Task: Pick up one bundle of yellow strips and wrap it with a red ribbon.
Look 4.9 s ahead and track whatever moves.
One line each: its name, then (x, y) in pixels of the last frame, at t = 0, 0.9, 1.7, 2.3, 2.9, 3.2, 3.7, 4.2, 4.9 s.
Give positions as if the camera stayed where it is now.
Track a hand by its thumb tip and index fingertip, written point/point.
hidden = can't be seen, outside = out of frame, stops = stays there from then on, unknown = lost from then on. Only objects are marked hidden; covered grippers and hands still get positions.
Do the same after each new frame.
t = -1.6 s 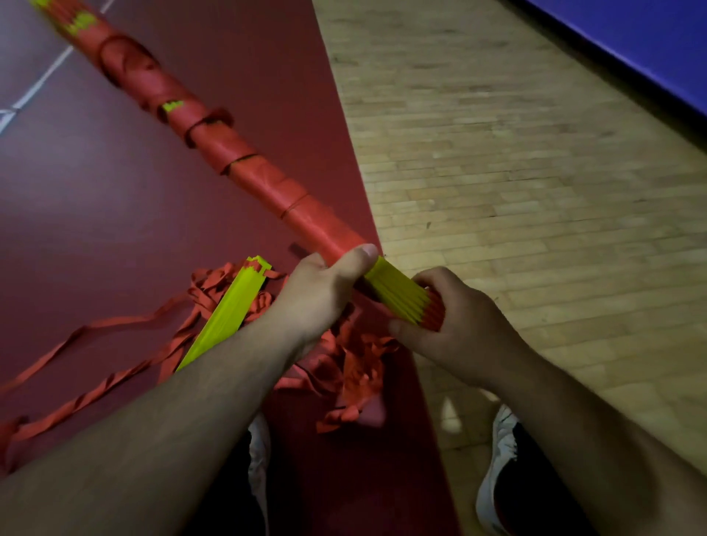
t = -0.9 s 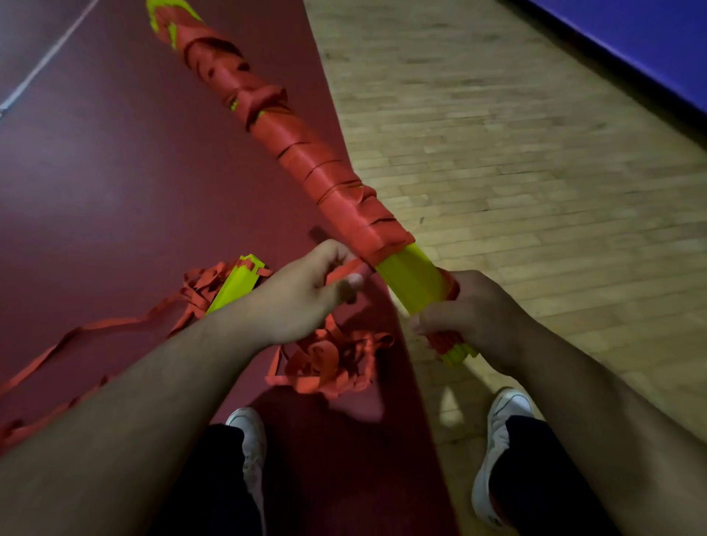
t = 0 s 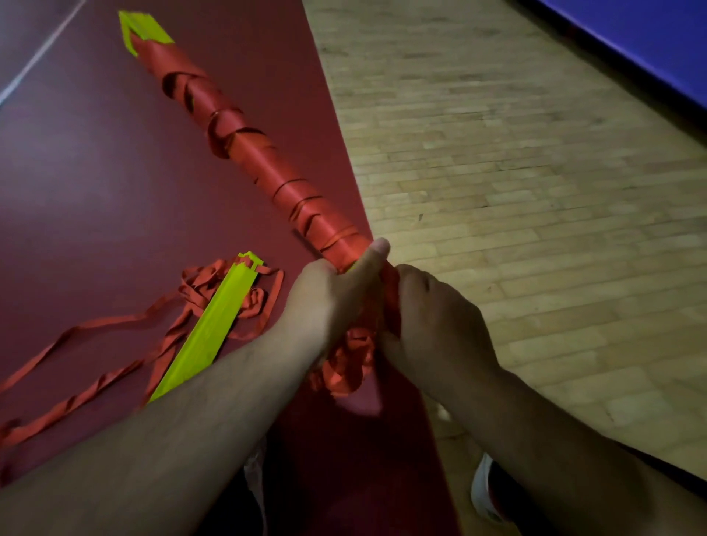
bundle of yellow strips: (271, 177) (316, 224) (276, 215) (261, 182) (302, 179) (298, 188) (317, 160) (350, 135) (391, 103)
red ribbon: (351, 348) (346, 351) (343, 350) (326, 348) (326, 349) (327, 349) (318, 344) (329, 333) (315, 309)
left hand: (382, 238)/(368, 289) (353, 265)/(357, 312) (354, 259)/(343, 315) (342, 228)/(350, 274) (374, 268)/(337, 307) (345, 299)/(355, 306) (339, 266)/(340, 272) (313, 289)/(316, 303) (258, 286)/(267, 286)
right hand: (370, 316)/(391, 271) (390, 334)/(411, 322) (381, 326)/(402, 292) (358, 342)/(377, 299) (379, 350)/(388, 343) (380, 331)/(406, 333) (395, 314)/(419, 314) (418, 299)/(439, 296) (436, 278)/(461, 283)

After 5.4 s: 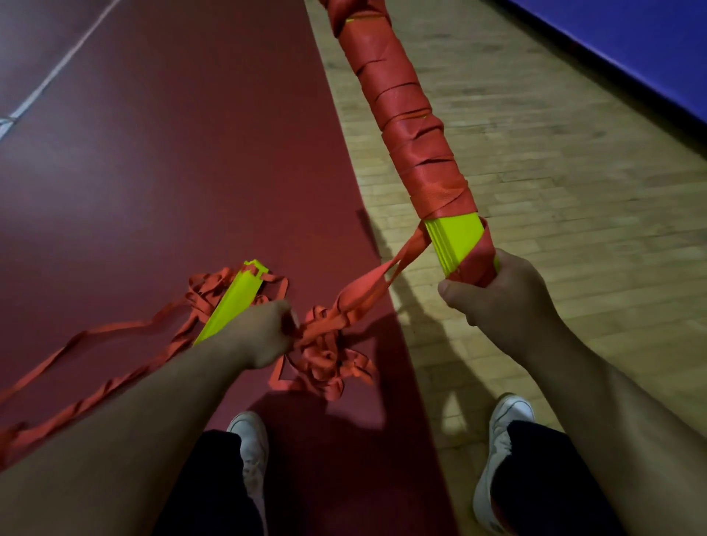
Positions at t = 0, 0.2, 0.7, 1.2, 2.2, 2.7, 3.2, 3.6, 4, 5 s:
bundle of yellow strips: (407, 124) (392, 130) (356, 137) (423, 109) (401, 122) (347, 136) (359, 143) (373, 148) (382, 143) (399, 147)
red ribbon: (328, 326) (352, 343) (384, 319) (352, 316) (357, 320) (330, 298) (327, 316) (334, 300) (344, 301) (333, 295)
left hand: (292, 336)/(292, 326) (327, 343)/(343, 287) (411, 278)/(405, 260) (344, 318)/(339, 326) (347, 306)/(355, 306) (321, 212)/(346, 220) (346, 284)/(345, 271) (333, 237)/(328, 228) (332, 234)/(327, 226) (290, 254)/(306, 246)
right hand: (437, 281)/(457, 286) (419, 290)/(439, 291) (437, 306)/(445, 297) (460, 275)/(469, 278) (426, 287)/(421, 267) (394, 311)/(382, 285) (396, 309)/(378, 274) (392, 308)/(373, 285) (387, 304)/(370, 280) (409, 293)/(411, 285)

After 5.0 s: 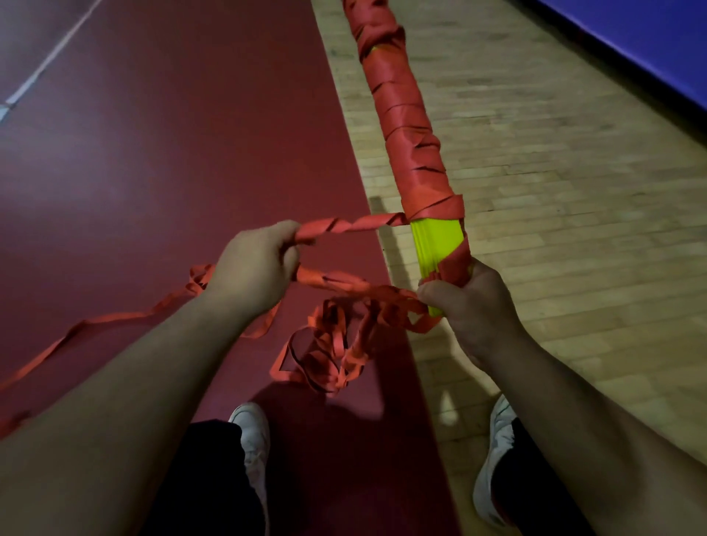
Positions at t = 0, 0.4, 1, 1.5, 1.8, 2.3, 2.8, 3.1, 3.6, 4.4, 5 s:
bundle of yellow strips: (409, 135) (385, 143) (406, 124) outside hidden hidden hidden hidden hidden hidden hidden
red ribbon: (337, 287) (339, 282) (314, 299) (342, 270) (324, 213) (170, 109) (54, 8) hidden (600, 138) (447, 421) (395, 444)
left hand: (293, 245)/(310, 237) (255, 220)/(275, 217) (274, 266)/(267, 265) (337, 302)/(334, 291) (316, 239)/(319, 246) (78, 62)/(149, 97) outside/(5, 133) outside/(135, 25) outside/(689, 158) unknown
right hand: (417, 287)/(418, 278) (413, 303)/(417, 291) (440, 292)/(446, 281) outside unknown

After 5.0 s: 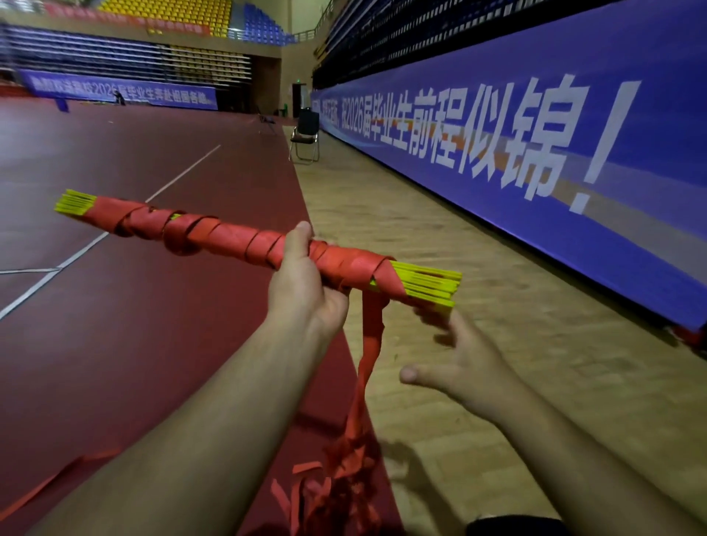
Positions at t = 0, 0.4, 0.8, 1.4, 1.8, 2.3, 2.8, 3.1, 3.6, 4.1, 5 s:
bundle of yellow strips: (256, 245) (200, 248) (282, 250) (274, 303) (296, 345) (350, 367) (358, 382) (338, 388) (354, 383) (359, 387) (347, 380)
red ribbon: (359, 414) (369, 417) (403, 446) (376, 406) (351, 419) (365, 396) (384, 392) (399, 400) (398, 415) (400, 392) (396, 372)
left hand: (314, 223)/(314, 235) (296, 251)/(284, 255) (329, 302)/(302, 288) (314, 319)/(306, 315) (294, 323)/(310, 331) (337, 358)/(362, 391) (359, 439)/(367, 419) (355, 398)/(344, 408) (352, 411)/(346, 380) (358, 415)/(369, 410) (358, 381)/(356, 391)
right hand: (386, 376)/(413, 295) (346, 377)/(347, 372) (368, 378)/(363, 370) (373, 386)/(362, 384) (338, 386)/(361, 378) (343, 364)/(356, 337) (365, 349)/(364, 336) (366, 374)/(389, 361) (362, 353)/(387, 368) (387, 341)/(395, 354) (387, 347)/(388, 341)

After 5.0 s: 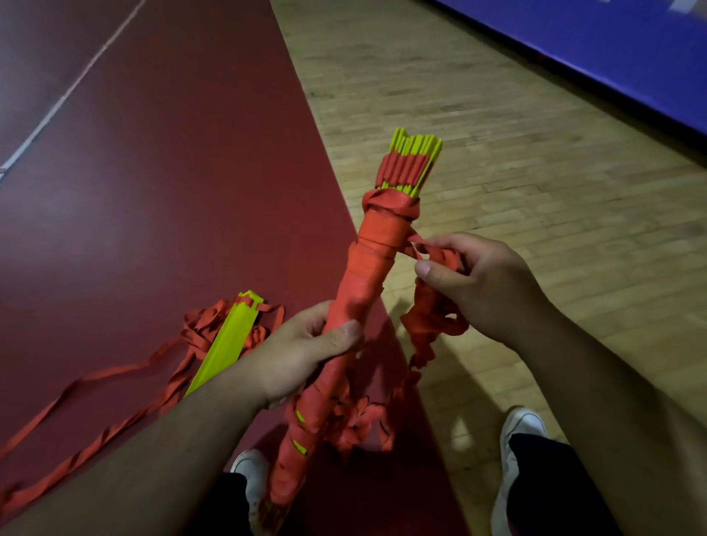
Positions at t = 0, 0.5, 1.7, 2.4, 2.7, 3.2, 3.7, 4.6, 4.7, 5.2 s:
bundle of yellow strips: (348, 320) (346, 327) (326, 342) (314, 351) (314, 351) (315, 347) (290, 346) (272, 359) (277, 365) (281, 357)
red ribbon: (433, 304) (435, 321) (386, 313) (389, 311) (384, 328) (378, 325) (359, 334) (374, 307) stops
left hand: (365, 328)/(364, 329) (370, 339)/(364, 325) (354, 320)/(353, 305) (342, 332)/(338, 323) (343, 332)/(338, 319) (337, 330)/(346, 293) (310, 319)/(341, 269) (299, 348)/(328, 328) (298, 363)/(328, 343) (303, 343)/(327, 329)
right hand: (415, 260)/(417, 250) (410, 277)/(400, 267) (388, 286)/(380, 312) (396, 254)/(385, 289) (378, 274)/(383, 304) (394, 292)/(398, 296) (391, 320)/(368, 307) (387, 286)/(398, 292) (394, 288)/(411, 295) (390, 283)/(392, 283)

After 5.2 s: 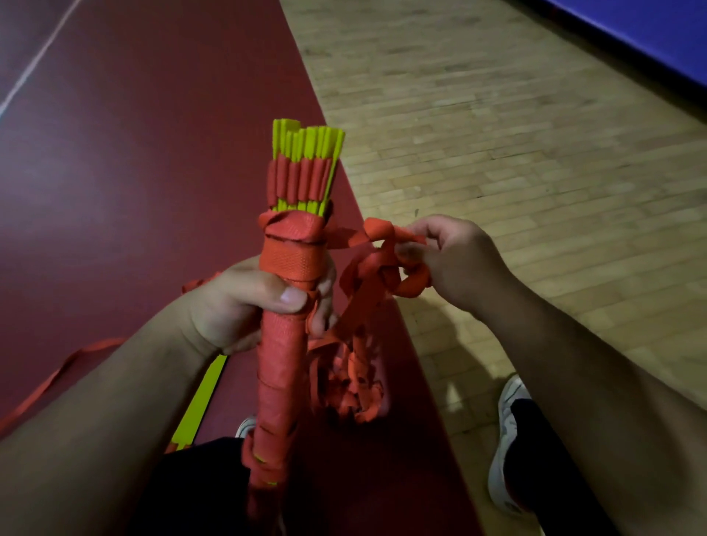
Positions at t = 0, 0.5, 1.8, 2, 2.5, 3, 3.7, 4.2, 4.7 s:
red ribbon: (381, 271) (419, 272) hidden hidden hidden hidden hidden hidden hidden
right hand: (397, 247)/(400, 246) (428, 242)/(428, 230) unknown

